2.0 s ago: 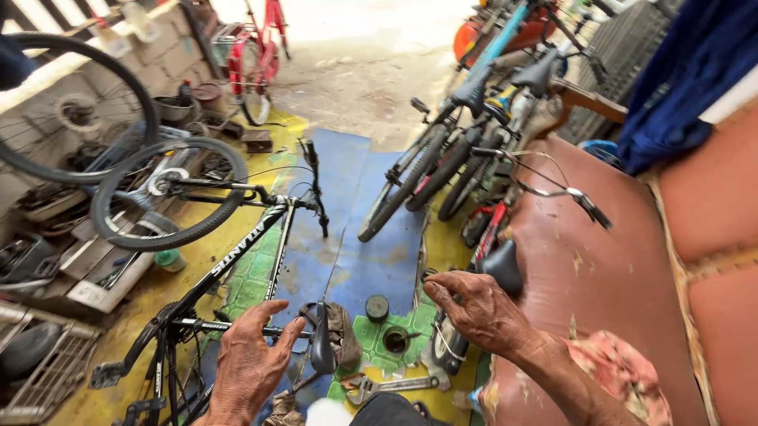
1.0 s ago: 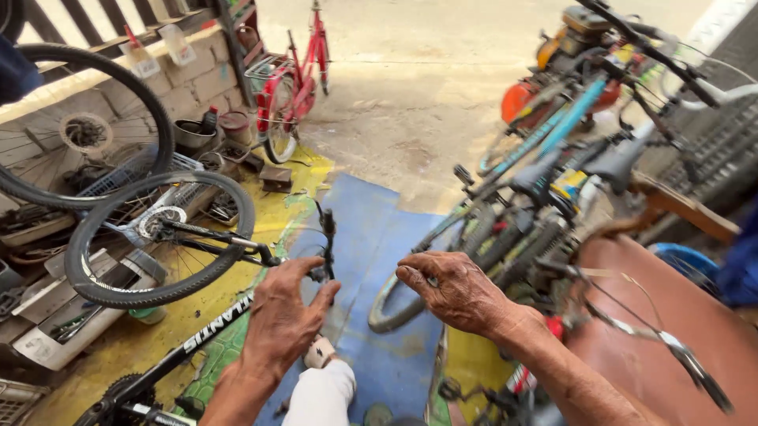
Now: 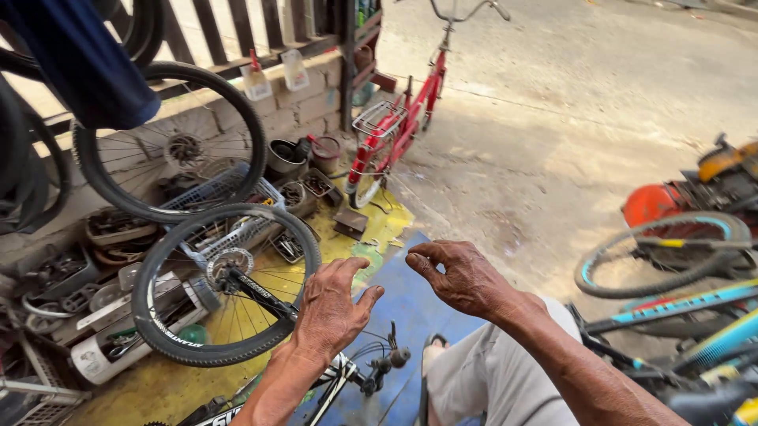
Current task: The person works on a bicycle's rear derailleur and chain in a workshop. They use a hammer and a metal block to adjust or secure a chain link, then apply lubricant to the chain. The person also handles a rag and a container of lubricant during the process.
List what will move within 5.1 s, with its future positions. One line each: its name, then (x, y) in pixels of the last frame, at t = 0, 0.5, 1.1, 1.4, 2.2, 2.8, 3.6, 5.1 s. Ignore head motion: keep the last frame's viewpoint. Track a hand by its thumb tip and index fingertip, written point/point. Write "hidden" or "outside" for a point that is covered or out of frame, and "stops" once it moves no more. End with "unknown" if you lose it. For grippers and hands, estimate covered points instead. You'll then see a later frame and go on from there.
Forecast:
dark metal block: (351, 222) (351, 222) (351, 222) (351, 222) (359, 198) (354, 204) (387, 228) (350, 354)
left hand: (379, 293)/(364, 263) (353, 214)/(334, 199) (372, 182)/(359, 175) (374, 181)/(359, 174) (359, 207)/(348, 200) (356, 221)/(346, 215) (409, 246)/(373, 210) (386, 375)/(323, 370)
right hand: (409, 260)/(409, 255) (361, 196)/(360, 192) (376, 179)/(376, 175) (378, 183)/(377, 178) (370, 206)/(373, 192) (361, 217)/(365, 190) (409, 229)/(383, 207) (395, 345)/(340, 352)

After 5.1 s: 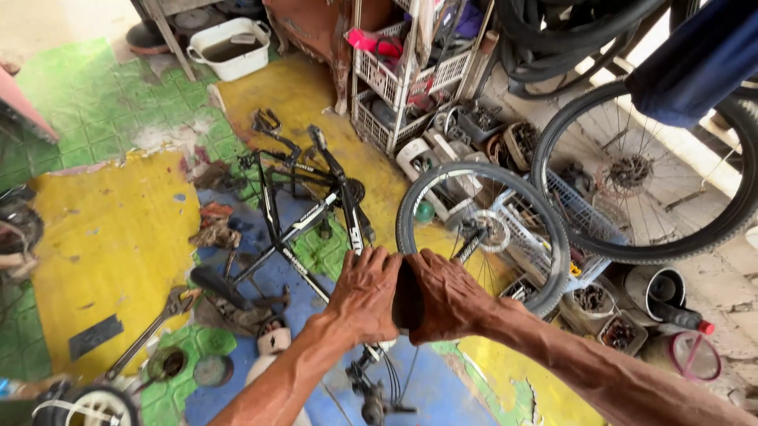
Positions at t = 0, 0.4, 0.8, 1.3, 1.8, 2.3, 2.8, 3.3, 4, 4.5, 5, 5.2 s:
dark metal block: (407, 296) (344, 290) (258, 284) (202, 285) (157, 284) outside outside outside outside (90, 13) (129, 53) (140, 80)
left hand: (383, 327)/(392, 255) (334, 323)/(339, 257) (263, 318)/(263, 249) (210, 325)/(209, 256) (173, 324)/(169, 265) (43, 295)/(17, 234) outside outside outside (120, 53)/(154, 28) (149, 76)/(183, 73) (160, 98)/(192, 100)
right hand: (415, 337)/(408, 271) (363, 330)/(351, 266) (284, 320)/(267, 257) (244, 318)/(222, 253) (206, 312)/(179, 257) (49, 278)/(6, 227) outside outside outside (85, 46)/(120, 9) (120, 85)/(165, 69) (131, 106)/(174, 96)

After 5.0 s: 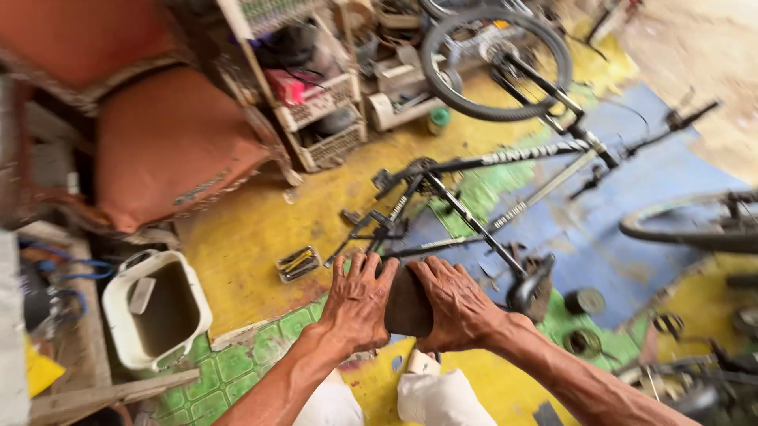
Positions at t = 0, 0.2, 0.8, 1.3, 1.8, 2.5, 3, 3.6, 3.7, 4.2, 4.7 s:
dark metal block: (407, 301) (433, 302) (457, 320) (444, 308) (444, 303) (446, 299) (444, 297) stops
left hand: (376, 323)/(391, 262) (397, 320)/(417, 266) (428, 328)/(449, 290) (434, 326)/(436, 290) (434, 307)/(434, 286) (441, 308)/(430, 287) (435, 307)/(430, 284) (439, 310)/(427, 282) (440, 311)/(427, 281) (432, 316)/(423, 280) (430, 310)/(427, 283)
right hand: (424, 344)/(409, 268) (441, 341)/(436, 271) (459, 348)/(466, 295) (444, 329)/(445, 292) (451, 317)/(442, 288) (458, 310)/(441, 282) (458, 306)/(439, 279) (457, 300)/(435, 278) (457, 299)/(435, 278) (458, 296)/(436, 276) (465, 297)/(445, 273)

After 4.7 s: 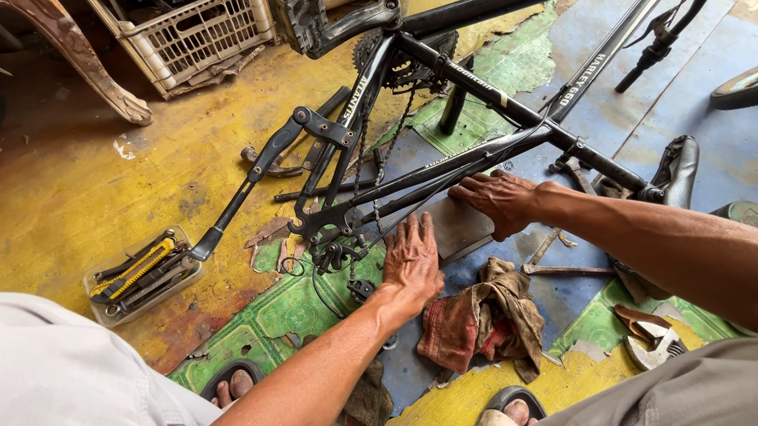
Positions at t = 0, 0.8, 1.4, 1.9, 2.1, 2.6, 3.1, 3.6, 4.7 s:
dark metal block: (457, 227) (452, 228) (442, 231) stops
rear derailleur with chain: (365, 298) (365, 298) (365, 298) (378, 335) (372, 332) (371, 327) (336, 315) (320, 311) (315, 318)
left hand: (436, 271)/(421, 210) (437, 266)/(429, 218) (412, 263)/(409, 227) (360, 270)/(359, 264) (340, 253)/(349, 243) (335, 249)/(334, 252) (294, 244)/(289, 246) (281, 243)/(282, 244) (285, 265)/(278, 260)
right hand: (505, 232)/(453, 190) (471, 261)/(435, 198) (454, 262)/(422, 203) (435, 269)/(409, 218) (432, 267)/(404, 219) (423, 270)/(395, 227) (420, 270)/(395, 229) (422, 271)/(397, 230) (394, 286)/(366, 259)

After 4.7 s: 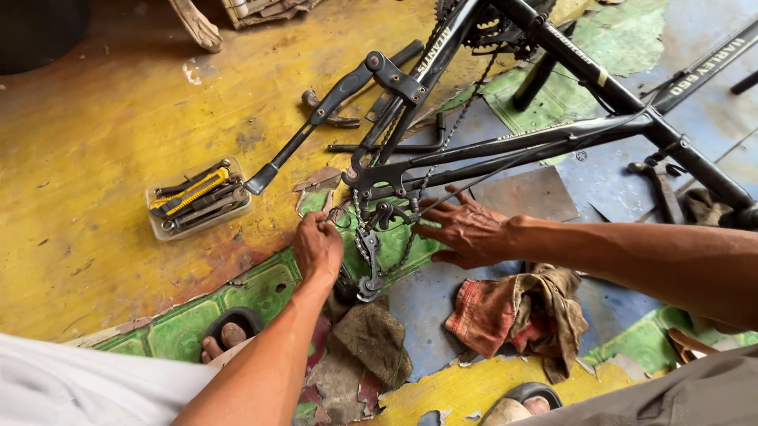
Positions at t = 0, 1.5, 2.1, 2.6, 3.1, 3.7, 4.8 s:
left hand: (327, 224)/(320, 217) (351, 225)/(343, 239) (351, 219)/(343, 223) (316, 194)/(317, 205) (344, 147)/(347, 163) (386, 137)/(365, 127) (395, 144)/(371, 127)
right hand: (433, 262)/(409, 231) (432, 259)/(403, 230) (440, 253)/(413, 221) (443, 242)/(420, 209) (458, 239)/(437, 200) (470, 238)/(451, 189) (469, 231)/(462, 180)

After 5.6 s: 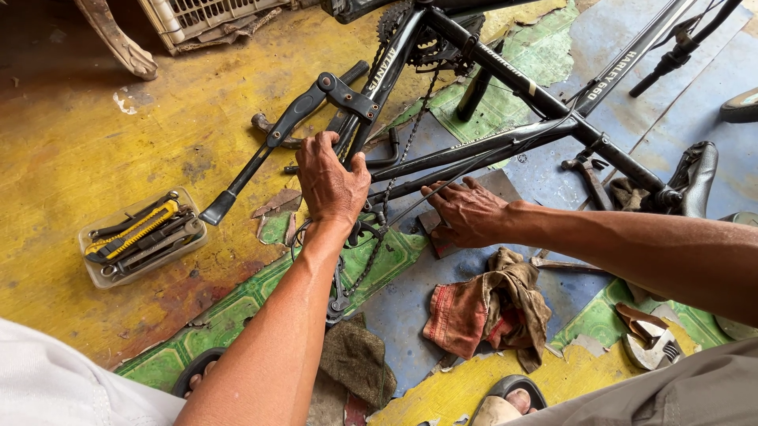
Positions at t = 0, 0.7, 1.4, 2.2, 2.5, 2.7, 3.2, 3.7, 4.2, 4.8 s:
left hand: (357, 155)/(335, 138) (338, 152)/(326, 135) (347, 155)/(326, 132) (349, 155)/(326, 132) (348, 156)/(327, 134) (347, 153)/(325, 133) (340, 146)/(326, 128) (344, 149)/(325, 129) stops

